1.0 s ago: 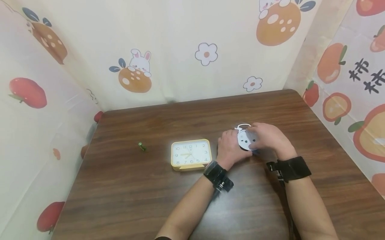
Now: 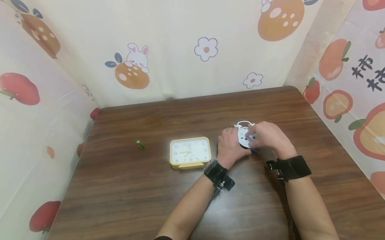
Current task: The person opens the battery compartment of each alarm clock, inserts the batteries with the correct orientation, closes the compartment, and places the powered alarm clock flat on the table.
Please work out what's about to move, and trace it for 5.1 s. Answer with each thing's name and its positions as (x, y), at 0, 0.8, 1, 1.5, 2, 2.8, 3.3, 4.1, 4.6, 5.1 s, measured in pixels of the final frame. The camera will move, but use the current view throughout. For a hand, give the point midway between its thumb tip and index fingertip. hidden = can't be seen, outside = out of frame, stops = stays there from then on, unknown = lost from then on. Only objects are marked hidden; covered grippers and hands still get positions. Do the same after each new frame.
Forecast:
white battery cover: (248, 143) (248, 143) (248, 143) (252, 137) (255, 133) (256, 130) (255, 133) (263, 143) (264, 133) (273, 130)
right hand: (249, 140) (249, 141) (249, 141) (251, 139) (253, 134) (254, 130) (256, 129) (265, 143) (265, 130) (275, 128)

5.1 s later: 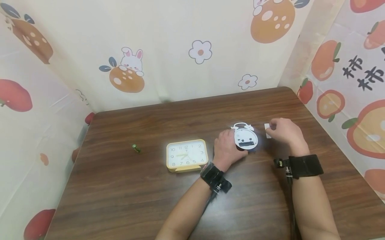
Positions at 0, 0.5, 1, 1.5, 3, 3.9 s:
left hand: (242, 141) (242, 141) (242, 141) (242, 141) (244, 139) (223, 128)
right hand: (270, 128) (269, 133) (272, 135) (261, 130) (245, 139) (246, 139)

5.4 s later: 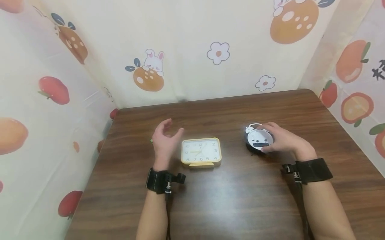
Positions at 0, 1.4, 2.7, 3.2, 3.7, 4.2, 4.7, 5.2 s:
green battery: (152, 141) hidden (160, 136) (185, 134) (203, 137) (225, 138) (248, 143) (258, 141)
left hand: (176, 124) (150, 138) (164, 137) (187, 135) (206, 138) (228, 139) (248, 144) (260, 142)

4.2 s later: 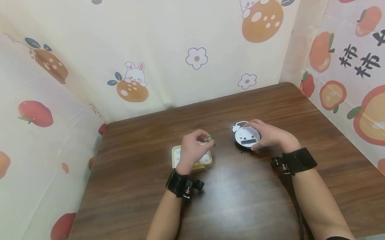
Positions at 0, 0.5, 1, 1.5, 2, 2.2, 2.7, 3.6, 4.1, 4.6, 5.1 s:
green battery: (208, 140) (231, 142) (241, 139) (243, 139) (248, 141) (248, 142) (249, 142) (248, 142) (247, 142) hidden hidden
left hand: (212, 141) (232, 143) (243, 140) (247, 140) (249, 142) (248, 141) (247, 144) (244, 144) (240, 139) stops
right hand: (248, 137) (248, 138) (248, 138) (248, 138) (248, 138) (247, 138) (247, 138) (247, 138) (246, 138) (242, 134) (240, 135)

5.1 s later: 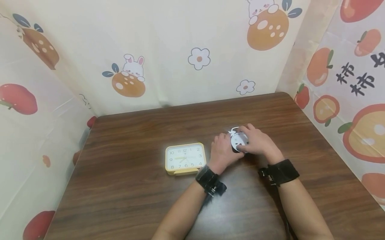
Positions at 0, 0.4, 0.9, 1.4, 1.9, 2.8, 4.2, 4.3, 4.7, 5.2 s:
right hand: (238, 139) (237, 139) (237, 139) (237, 139) (237, 139) (237, 139) (244, 138) (245, 137) (266, 126) (265, 141)

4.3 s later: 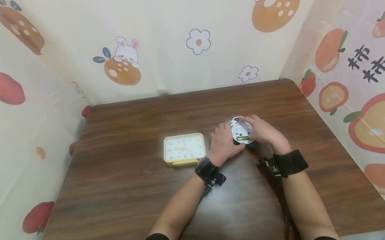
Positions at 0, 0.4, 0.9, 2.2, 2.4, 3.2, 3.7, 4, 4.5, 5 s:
white battery cover: hidden (267, 131) (264, 129) (261, 116) (261, 119) (253, 119) (251, 127) (248, 136) (244, 140) (244, 140)
right hand: (247, 128) (269, 116) (268, 132) (261, 115) (260, 114) (256, 119) (252, 129) (250, 135) (248, 139) (247, 140)

